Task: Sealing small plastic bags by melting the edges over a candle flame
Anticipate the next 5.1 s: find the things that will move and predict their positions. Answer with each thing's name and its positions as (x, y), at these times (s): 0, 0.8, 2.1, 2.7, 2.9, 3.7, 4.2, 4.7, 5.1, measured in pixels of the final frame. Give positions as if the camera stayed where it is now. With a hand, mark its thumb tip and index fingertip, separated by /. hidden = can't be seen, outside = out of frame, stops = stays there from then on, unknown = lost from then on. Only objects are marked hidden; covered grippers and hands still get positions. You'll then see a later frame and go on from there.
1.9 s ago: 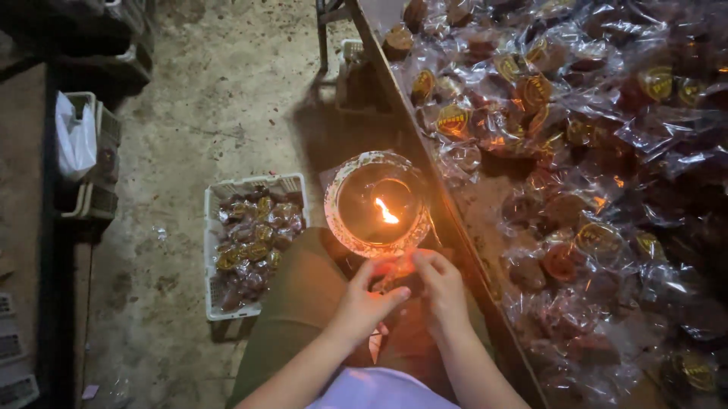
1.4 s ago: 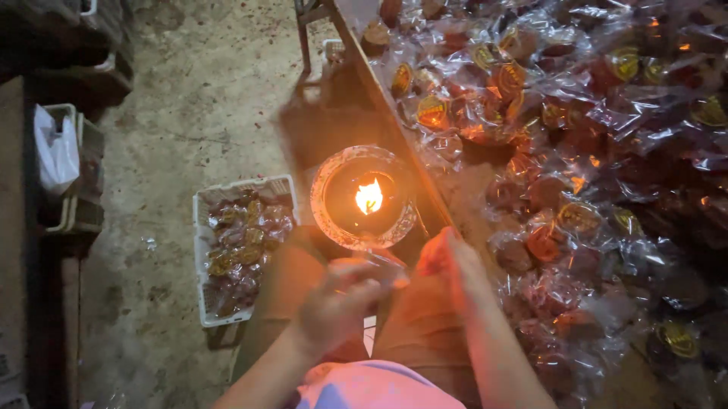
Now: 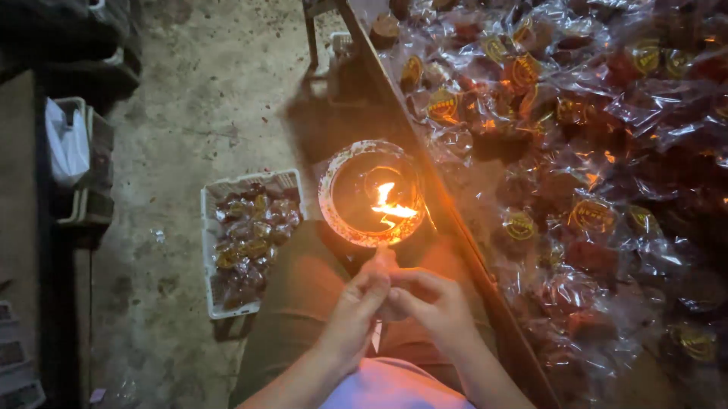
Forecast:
small clear bag with brown cake: (387, 284) (384, 251) hidden hidden hidden hidden hidden hidden hidden
small clear bag with brown cake: (519, 226) (519, 226) (407, 299) (370, 322) (385, 255) (392, 277) (253, 271) hidden hidden
small clear bag with brown cake: (514, 189) (514, 189) (514, 189) (514, 189) (514, 189) (514, 189) (498, 191) (425, 294) (401, 302)
left hand: (383, 284)/(390, 279) (378, 273)/(374, 256) (400, 300)/(396, 289) (352, 273)/(337, 276) (366, 267)/(361, 244) (384, 295)/(399, 280) (271, 287)/(249, 263) (412, 314)/(401, 254) (403, 302)/(397, 297)
right hand: (393, 299)/(386, 284) (393, 243)/(393, 248) (427, 314)/(438, 295) (384, 308)/(373, 305) (400, 242)/(389, 239) (406, 257)/(409, 252) (503, 204)/(497, 181) (454, 278)/(428, 261) (446, 267)/(446, 264)

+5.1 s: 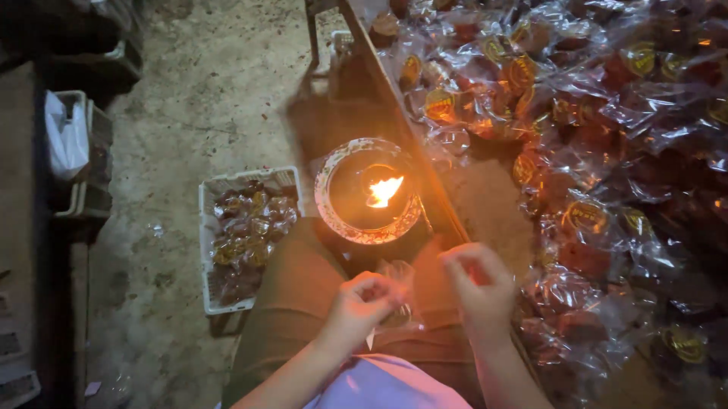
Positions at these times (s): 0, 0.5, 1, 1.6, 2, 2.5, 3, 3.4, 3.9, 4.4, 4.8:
small clear bag with brown cake: (395, 302) (368, 286) (380, 247) (366, 266) hidden hidden hidden hidden hidden hidden hidden
small clear bag with brown cake: (585, 259) (585, 259) (585, 259) (585, 259) (585, 259) (536, 253) (422, 298) (402, 289) (393, 275) (374, 250) (368, 260)
left hand: (398, 302)/(391, 296) (352, 268)/(356, 270) (363, 276)/(359, 258) (364, 270)/(357, 255) (260, 255)/(255, 237) (390, 306)/(399, 288) (415, 316)/(405, 275) (393, 286)/(395, 283) (318, 235)/(314, 225) (374, 264)/(365, 242) (363, 261)/(356, 254)
right hand: (440, 268)/(441, 265) (384, 283)/(379, 280) (385, 240)/(386, 250) (406, 253)/(405, 265) (592, 219)/(616, 202) (544, 259)/(548, 265) (436, 298)/(446, 261) (422, 282)/(416, 274) (395, 263)/(390, 263) (381, 235)/(381, 235) (381, 266)/(378, 267)

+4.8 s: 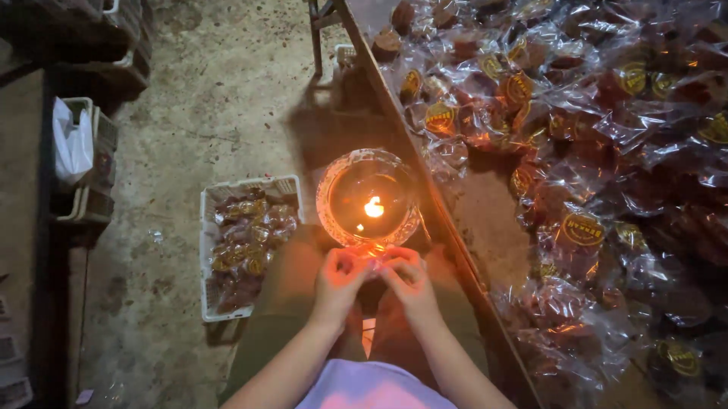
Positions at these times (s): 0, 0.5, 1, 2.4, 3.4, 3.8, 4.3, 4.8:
small clear bag with brown cake: (372, 266) (254, 261) hidden hidden hidden hidden hidden hidden
small clear bag with brown cake: (581, 231) (581, 231) (513, 296) (372, 263) (195, 272) stops
small clear bag with brown cake: hidden hidden (590, 264) (590, 264) (611, 253) (411, 312) (375, 293) (376, 266)
left hand: (366, 267)/(359, 260) (238, 270)/(234, 261) (331, 285)/(328, 256) (362, 278)/(357, 260) (268, 277)/(263, 260) (409, 298)/(407, 283) (356, 263)/(347, 237) (374, 278)/(370, 257)
right hand: (384, 273)/(381, 274) (535, 257)/(546, 250) (512, 282)/(508, 277) (386, 255)/(378, 254) (609, 262)/(618, 249) (431, 316)/(426, 293) (384, 277)/(380, 278) (381, 239)/(389, 254)

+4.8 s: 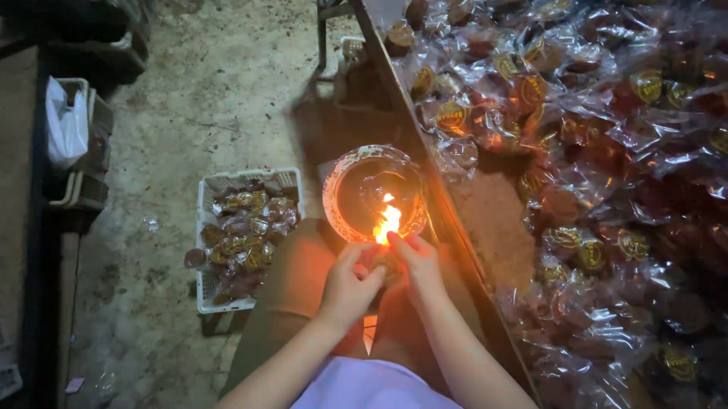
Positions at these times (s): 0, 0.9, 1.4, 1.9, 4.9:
small clear bag with brown cake: (384, 261) (262, 234) hidden hidden hidden
small clear bag with brown cake: (562, 239) (569, 235) (485, 256) (392, 293) hidden
small clear bag with brown cake: (560, 204) (560, 204) (560, 204) (560, 204) (502, 271)
left hand: (380, 273)/(377, 252) (275, 268)/(268, 251) (393, 302)/(397, 285) (385, 280)/(395, 288) (423, 316)/(439, 278)
right hand: (390, 234)/(397, 249) (565, 235)/(581, 226) (470, 272)/(484, 246) (393, 314)/(399, 280) (506, 295)/(507, 248)

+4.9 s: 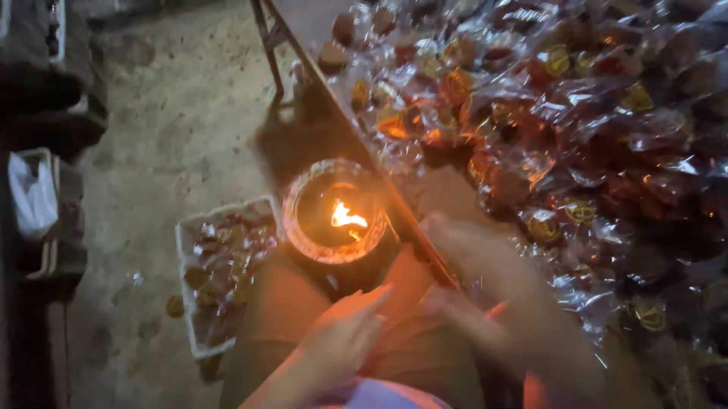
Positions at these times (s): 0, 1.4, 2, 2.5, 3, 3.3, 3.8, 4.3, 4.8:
small clear bag with brown cake: (455, 267) (350, 261) (358, 286) hidden hidden hidden hidden hidden hidden
small clear bag with brown cake: hidden (508, 195) (508, 195) (482, 225) (370, 302) (359, 325) (336, 285) (337, 279) (234, 268)
left hand: (378, 325)/(388, 285) (355, 284)/(341, 264) (340, 319)/(343, 311) (276, 303)/(270, 282) (379, 317)/(378, 289) (369, 310)/(373, 306) (333, 276)/(331, 260) (341, 289)/(347, 276) (253, 296)/(238, 276)
right hand: (434, 293)/(431, 247) (353, 253)/(356, 259) (394, 251)/(394, 252) (472, 223)/(488, 215) (387, 303)/(388, 284) (394, 275)/(393, 271) (353, 274)/(347, 270) (353, 260)/(358, 256) (479, 276)/(475, 269)

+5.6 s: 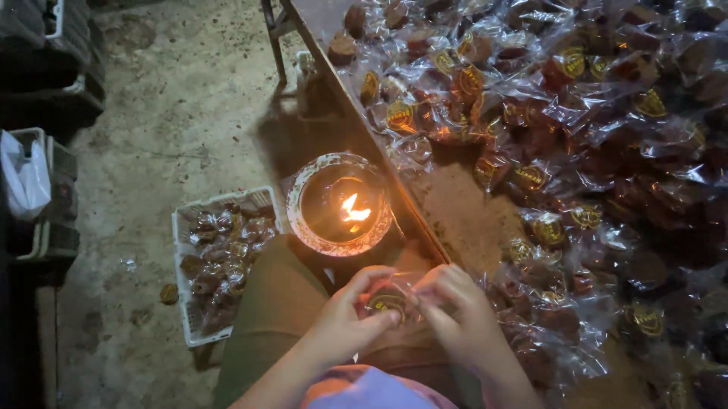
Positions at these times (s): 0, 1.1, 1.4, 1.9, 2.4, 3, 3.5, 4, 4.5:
small clear bag with brown cake: (389, 303) (366, 242) (358, 255) (310, 260) hidden hidden hidden hidden hidden
small clear bag with brown cake: (548, 290) (548, 290) (548, 290) (548, 290) (549, 279) (374, 309) (337, 305) (345, 249) (354, 278)
left hand: (395, 322)/(395, 279) (334, 269)/(330, 253) (354, 274)/(350, 256) (297, 263)/(292, 256) (245, 276)/(240, 262) (363, 307)/(382, 291) (347, 282)/(337, 286) (359, 262)/(346, 251) (360, 299)/(364, 286)
right hand: (418, 306)/(415, 295) (371, 231)/(369, 239) (371, 252)/(367, 246) (407, 283)/(402, 271) (539, 284)/(552, 264) (405, 302)/(392, 295) (355, 307)/(350, 292) (354, 237)/(361, 243) (379, 273)/(385, 271)

